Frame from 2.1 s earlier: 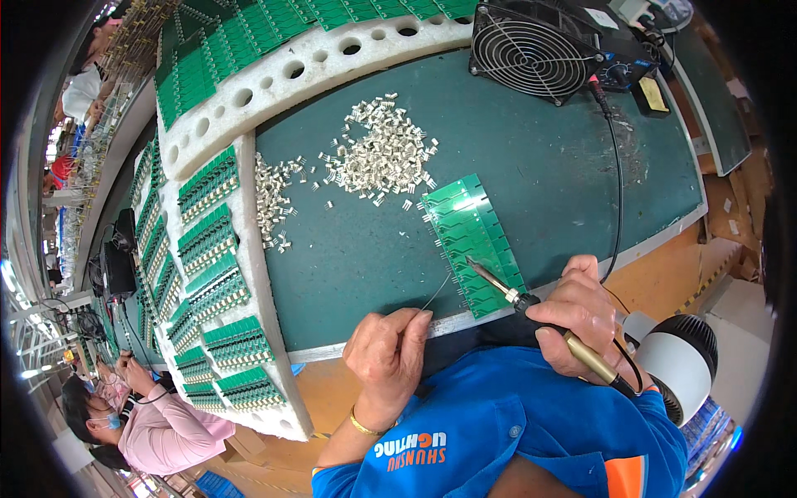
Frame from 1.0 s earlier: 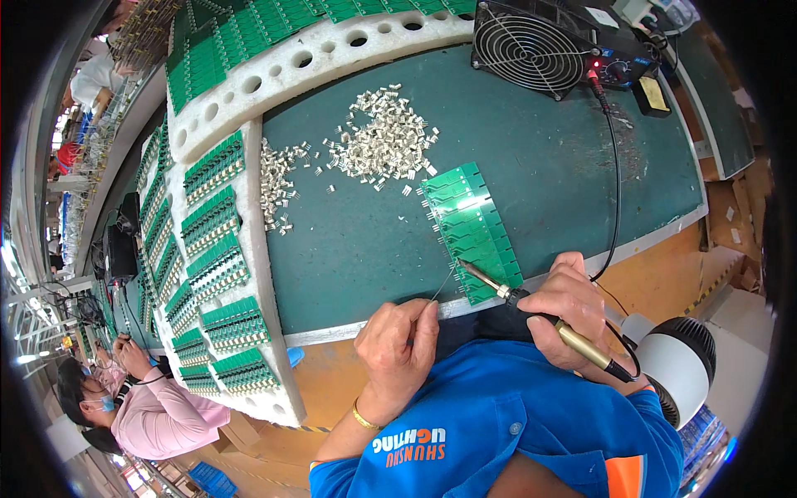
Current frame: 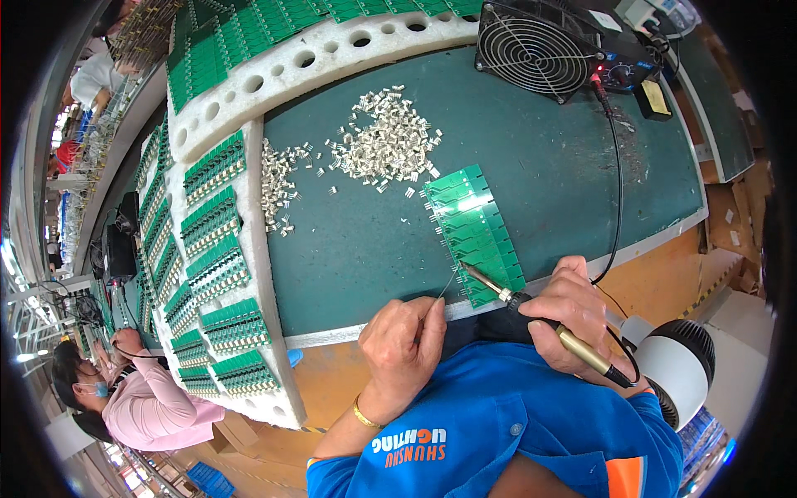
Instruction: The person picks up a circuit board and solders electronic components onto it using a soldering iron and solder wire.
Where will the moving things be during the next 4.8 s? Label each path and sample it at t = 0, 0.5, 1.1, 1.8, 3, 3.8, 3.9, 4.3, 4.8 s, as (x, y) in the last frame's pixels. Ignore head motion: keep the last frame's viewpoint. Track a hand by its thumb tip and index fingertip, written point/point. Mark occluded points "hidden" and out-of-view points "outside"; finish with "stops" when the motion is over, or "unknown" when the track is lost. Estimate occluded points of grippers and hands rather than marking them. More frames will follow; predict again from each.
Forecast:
soldering iron with gold handle: (543, 317) (543, 321) (542, 329) (538, 334) (543, 329) stops
right hand: (524, 324)/(526, 309) (525, 328)/(527, 313) (522, 335)/(525, 318) (517, 342)/(523, 322) (527, 331)/(527, 320) stops

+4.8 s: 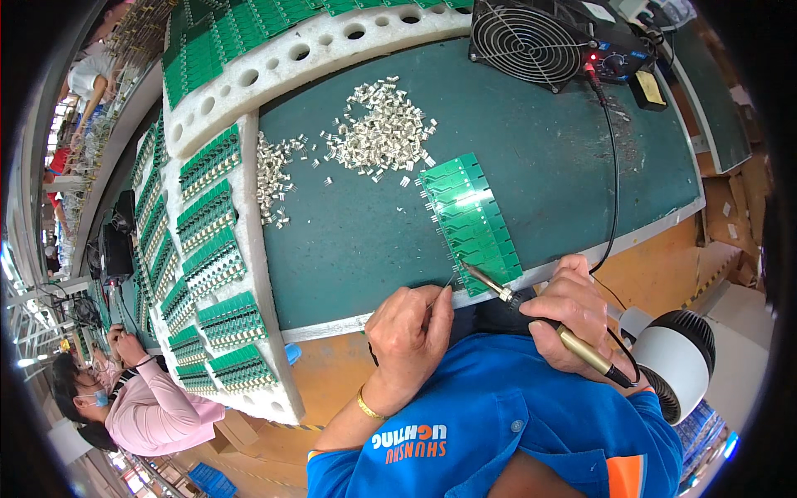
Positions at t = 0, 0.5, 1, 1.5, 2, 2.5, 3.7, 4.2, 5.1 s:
soldering iron with gold handle: (544, 317) (547, 322) (542, 329) (541, 331) (534, 340) (539, 323) (552, 309) (550, 312) (546, 325)
right hand: (525, 324)/(527, 308) (526, 329)/(529, 312) (522, 337)/(527, 317) (516, 351)/(524, 321) (518, 341)/(518, 328) (521, 329)/(523, 314) (533, 313)/(532, 298) (532, 318)/(532, 304) (528, 330)/(530, 316)

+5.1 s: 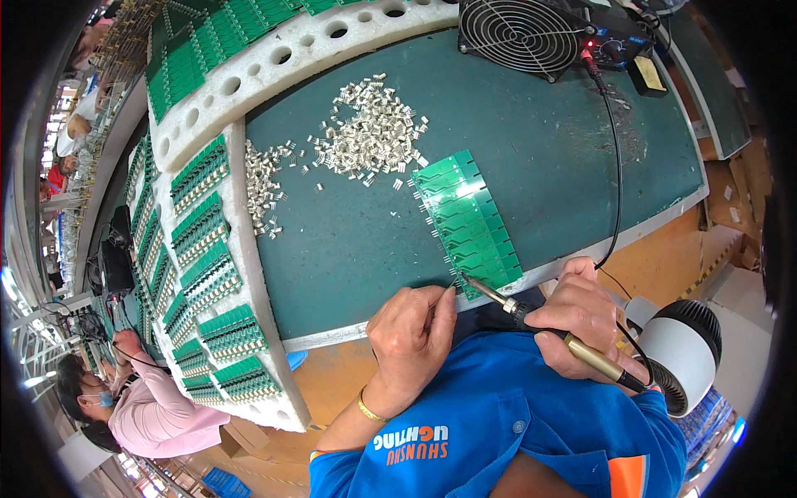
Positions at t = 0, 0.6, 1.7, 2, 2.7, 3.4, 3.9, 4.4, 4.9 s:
soldering iron with gold handle: (549, 327) (562, 328) (553, 329) (553, 328) (552, 334) (550, 338) (551, 335) (548, 343) (548, 345)
thin solder wire: (448, 285) (444, 289) (455, 290) (456, 289) (461, 292) stops
right hand: (531, 332)/(532, 320) (541, 331)/(543, 319) (533, 333)/(536, 320) (533, 333)/(536, 320) (533, 336)/(534, 324) (532, 340)/(535, 327) (532, 337)/(536, 325) (530, 348)/(533, 334) (525, 357)/(531, 336)

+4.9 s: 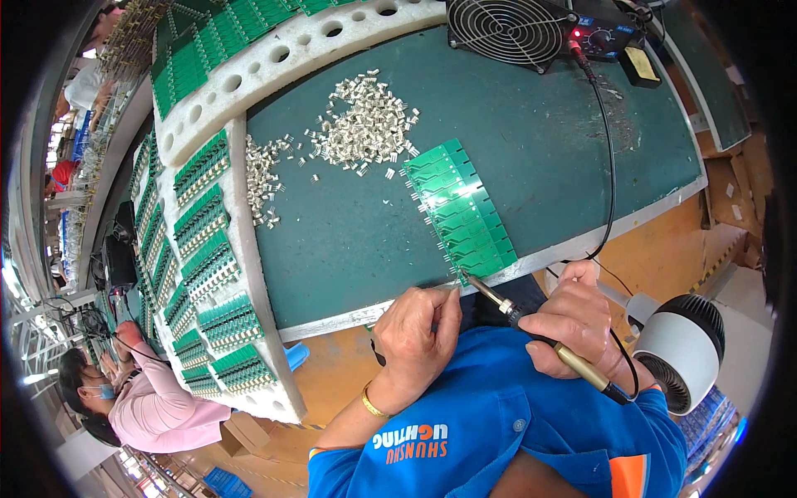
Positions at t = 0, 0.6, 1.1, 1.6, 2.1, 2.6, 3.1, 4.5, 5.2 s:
soldering iron with gold handle: (542, 332) (550, 331) (549, 320) stops
right hand: (519, 345)/(524, 323) (530, 335)/(533, 321) (530, 324)/(532, 310) (531, 322)/(530, 309) (537, 322)/(536, 308) (537, 325)/(536, 313) (533, 317)/(534, 304) (536, 324)/(537, 312) (534, 324)/(534, 312)

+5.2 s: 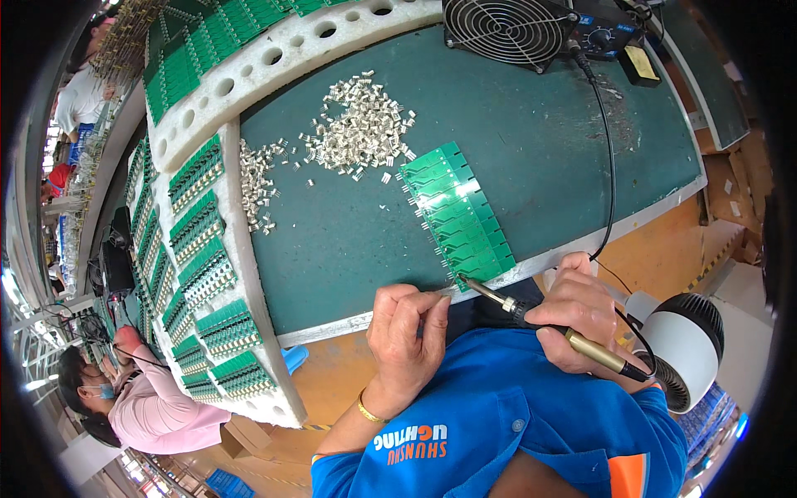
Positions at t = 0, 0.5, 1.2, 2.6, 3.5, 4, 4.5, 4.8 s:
left hand: (442, 296)/(436, 299) (442, 299)/(436, 300) (435, 306)/(430, 309) (445, 310)/(438, 310) stops
right hand: (533, 328)/(534, 317) (537, 328)/(538, 319) (546, 333)/(547, 321) (536, 331)/(535, 319) (535, 335)/(535, 324) (535, 338)/(535, 327) stops

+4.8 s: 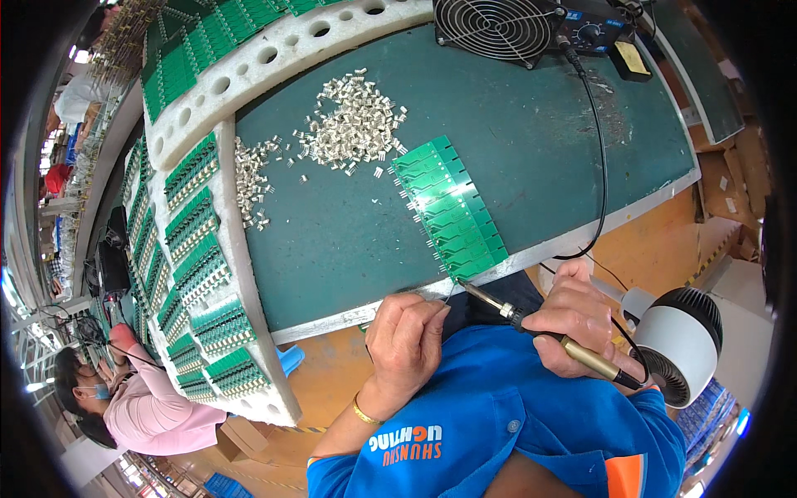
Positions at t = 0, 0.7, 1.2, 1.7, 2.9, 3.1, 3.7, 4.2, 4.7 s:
thin solder wire: (450, 295) (451, 297) (452, 298) hidden (445, 295) (432, 299) (417, 307) (422, 324) (424, 321)

